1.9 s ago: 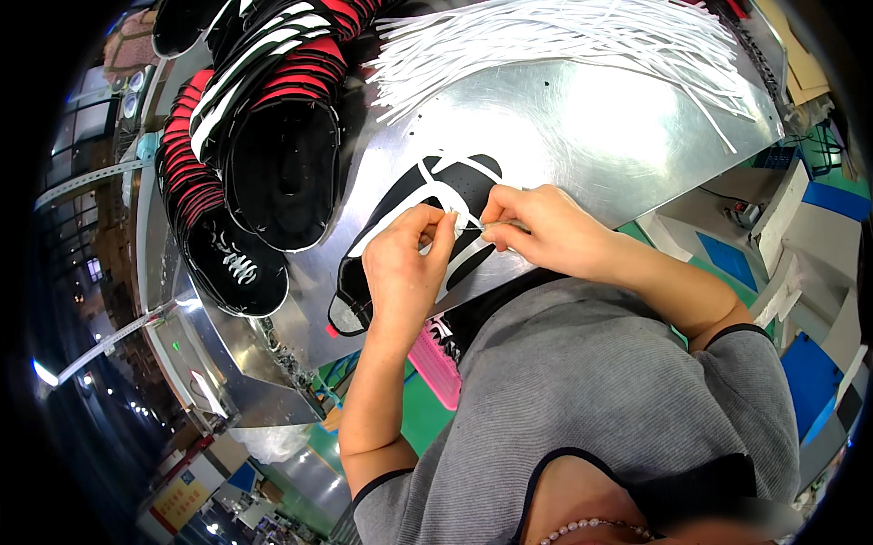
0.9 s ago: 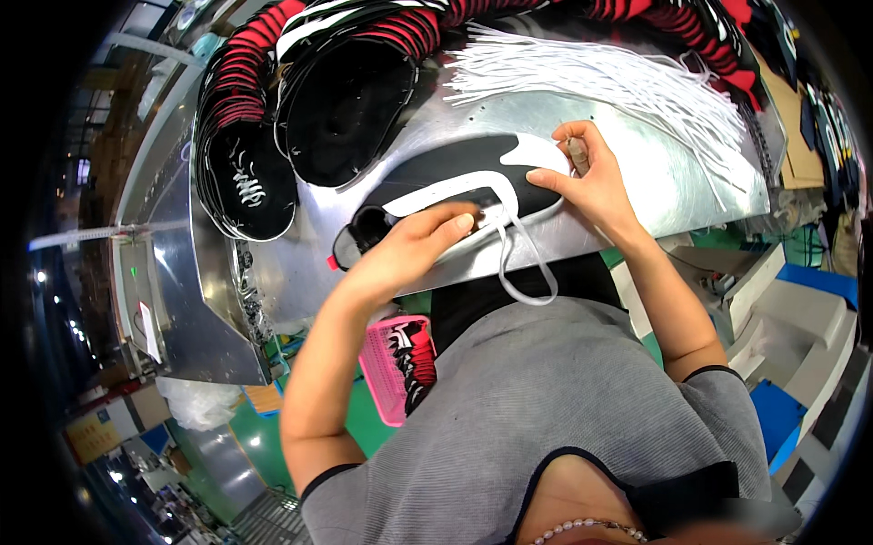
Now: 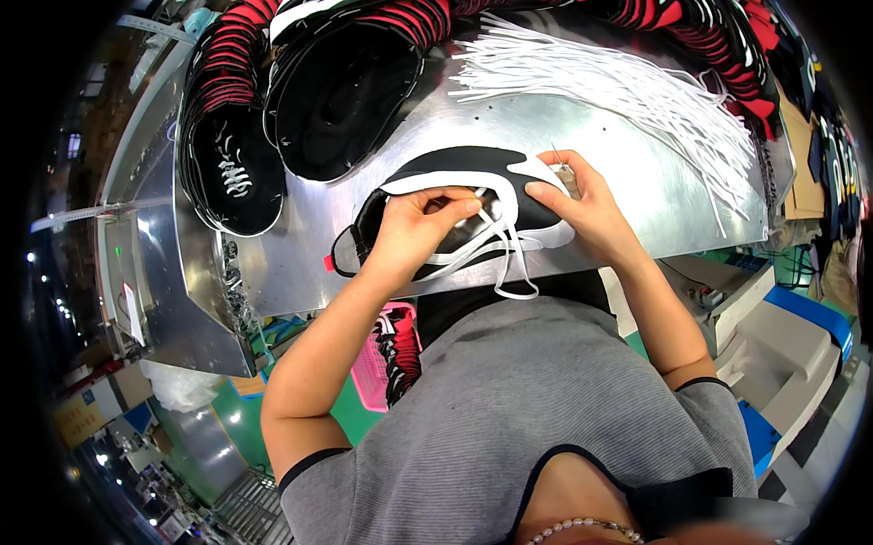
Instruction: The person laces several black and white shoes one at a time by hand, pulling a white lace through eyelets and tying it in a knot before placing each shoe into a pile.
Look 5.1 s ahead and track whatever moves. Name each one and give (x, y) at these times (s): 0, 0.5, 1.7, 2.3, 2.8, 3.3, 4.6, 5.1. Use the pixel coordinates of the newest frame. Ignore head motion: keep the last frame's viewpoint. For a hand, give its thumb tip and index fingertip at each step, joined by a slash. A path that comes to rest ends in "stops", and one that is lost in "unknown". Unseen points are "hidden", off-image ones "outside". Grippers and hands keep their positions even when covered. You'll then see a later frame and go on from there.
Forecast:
black and white shoe upper: (457, 215) (467, 210) (449, 197) (448, 201) (486, 193) (439, 199) (463, 202) (459, 200)
white shoelace: (499, 245) (341, 237) (446, 172) (338, 215) (519, 216) (496, 203) (513, 224) (501, 205)
small lacing awl: (565, 177) (587, 161) (549, 168) (511, 125) (604, 118) (517, 166) hidden hidden
left hand: (474, 206)/(476, 201) (207, 305)/(208, 300) (368, 173)/(382, 169) (186, 279)/(184, 279) (480, 205)/(480, 199) (441, 179)/(452, 207) (476, 189)/(482, 208) (452, 209)/(450, 205)
right hand: (533, 188)/(538, 166) (546, 164)/(559, 145) (527, 178)/(526, 152) (504, 133)/(512, 123) (573, 123)/(562, 113) (491, 173)/(493, 157) (514, 172)/(514, 159) (504, 142)/(509, 123)

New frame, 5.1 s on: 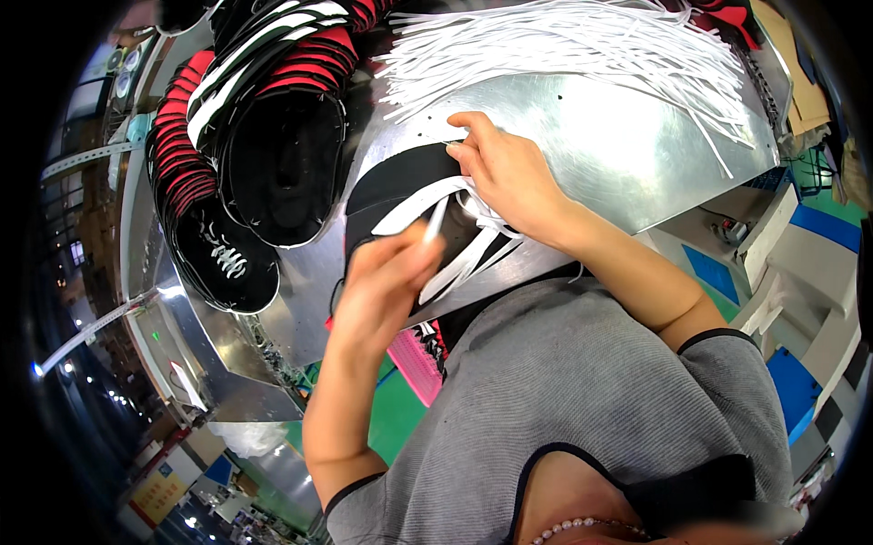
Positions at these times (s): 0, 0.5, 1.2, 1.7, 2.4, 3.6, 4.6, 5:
black and white shoe upper: (430, 225) (430, 235) (440, 224) (439, 226) (435, 249) (459, 235) (432, 202) (435, 208)
white shoelace: (461, 232) (467, 223) (465, 209) (471, 196) (484, 259) (507, 250) (492, 224) (483, 200)
small lacing awl: hidden (468, 151) (492, 227) (458, 233) (458, 207) (514, 216) (527, 223) (532, 226)
left hand: (409, 257)/(411, 246) (457, 256)/(449, 251) (475, 248)/(456, 240) (472, 260)/(462, 257) (457, 248)/(405, 218) (467, 229)/(445, 197) (461, 223)/(448, 209) (464, 239)/(458, 221)
right hand: (455, 150)/(456, 125) (466, 154)/(461, 129) (486, 234)/(487, 211) (469, 246)/(465, 232) (438, 228)/(435, 220) (507, 229)/(504, 208) (550, 320)/(553, 309) (506, 258)/(511, 258)

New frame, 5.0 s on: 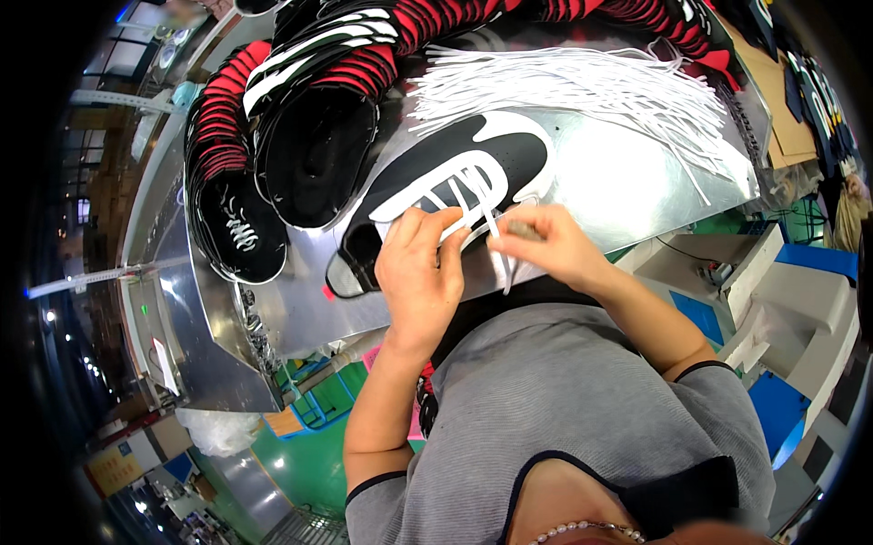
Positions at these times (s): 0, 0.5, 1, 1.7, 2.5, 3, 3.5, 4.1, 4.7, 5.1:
black and white shoe upper: (439, 202) (435, 209) (444, 208) (446, 203) (442, 224) (454, 225) (452, 236) (447, 233) (449, 228) (449, 236)
white shoelace: (480, 204) (462, 187) (468, 182) (468, 179) (490, 267) (483, 210) (478, 228) (476, 231) (487, 235) (476, 262)
small lacing awl: (520, 230) (502, 174) (525, 204) (499, 214) (469, 234) (486, 213) (503, 193) (486, 189) (505, 206) (511, 197)
left hand: (460, 232)/(456, 215) (467, 229)/(455, 213) (474, 213)/(456, 213) (471, 221)/(455, 216) (464, 256)/(465, 249) (479, 256)/(475, 249) (462, 223)/(431, 188) (456, 210)/(441, 197) (468, 220)/(442, 201) (458, 228)/(449, 205)
right hand: (495, 255)/(499, 259) (477, 183)/(474, 176) (504, 208)/(512, 196) (497, 219)/(505, 209) (495, 232)/(479, 219) (489, 141)/(481, 125) (479, 212)/(478, 204) (468, 206)/(473, 203) (494, 214)/(497, 201) (478, 235)/(464, 196)

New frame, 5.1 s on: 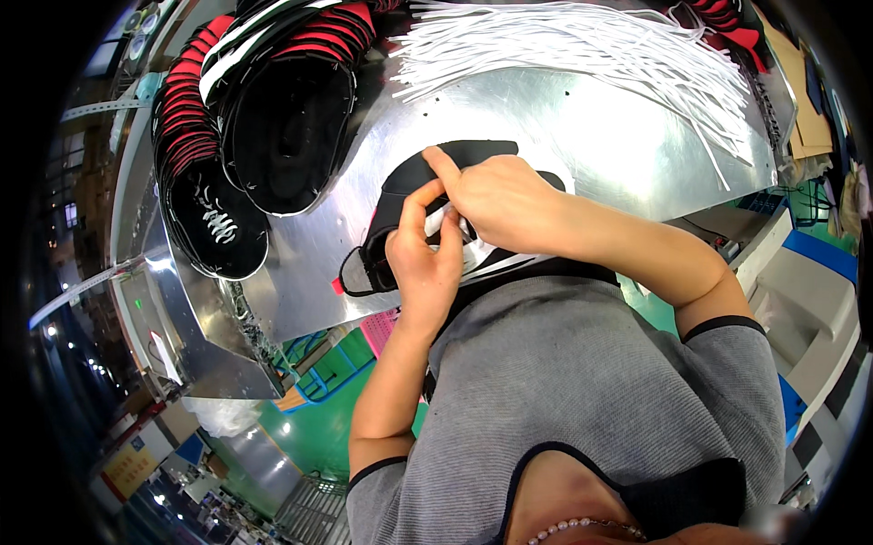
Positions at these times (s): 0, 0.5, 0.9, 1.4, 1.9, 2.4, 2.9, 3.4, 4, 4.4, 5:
black and white shoe upper: (443, 218) (452, 210) (454, 205) (447, 184) (446, 196) (446, 186) (443, 195) (443, 194) (465, 215) (467, 221) (246, 287)
white shoelace: (475, 245) (491, 210) (460, 197) (474, 182) (467, 178) (460, 216) (457, 176) (471, 174) (511, 207) (507, 213) hidden
small lacing awl: (513, 174) (521, 161) (481, 219) (497, 229) (510, 209) (507, 288) (492, 190) (512, 218) (530, 149) (531, 133) (450, 163)
left hand: (453, 209)/(442, 184) (472, 211)/(444, 175) (469, 219)/(452, 181) (433, 174)/(417, 147) (460, 226)/(424, 180) (437, 192)/(406, 151) (462, 221)/(437, 207) (465, 216)/(445, 200) (491, 250)/(489, 229) (447, 281)/(436, 259) (247, 256)/(240, 245)
right hand: (475, 214)/(458, 171) (497, 165)/(498, 146) (486, 210)/(472, 200) (491, 241)/(478, 233) (482, 221)/(487, 216) (484, 304)/(485, 298) (460, 198)/(463, 199) (495, 224)/(507, 213) (525, 161)/(520, 154) (520, 136)/(513, 130) (447, 157)/(443, 164)

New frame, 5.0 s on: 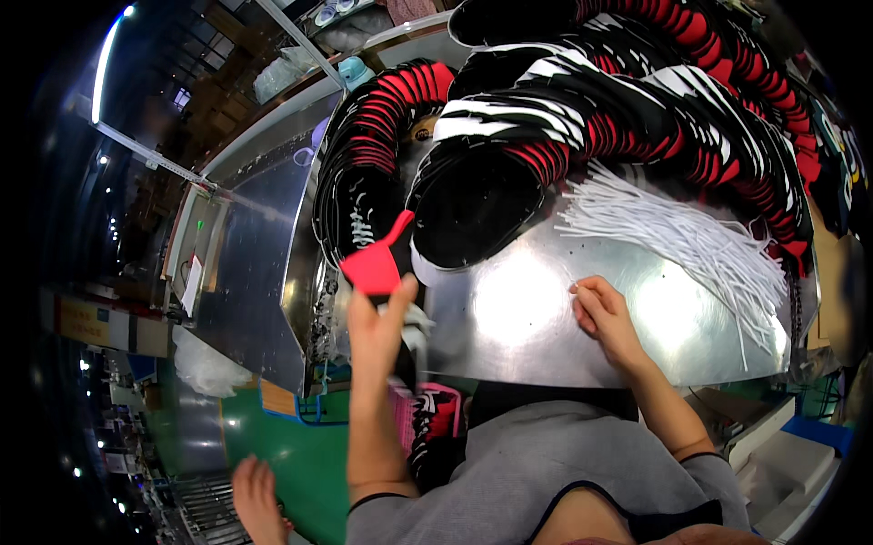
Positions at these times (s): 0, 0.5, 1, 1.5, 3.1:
black and white shoe upper: (386, 293) (352, 243) hidden hidden hidden
black and white shoe upper: (475, 204) (475, 204) (467, 208) (479, 299) (544, 314)
left hand: (409, 272)/(398, 259) (391, 197)/(361, 187) (550, 187)/(526, 182) (531, 243)/(516, 228) (547, 318)/(530, 313)
right hand: (580, 289)/(572, 292) (621, 236)/(624, 223) (603, 218)/(608, 214) (601, 208)/(603, 203) (618, 319)/(611, 318)

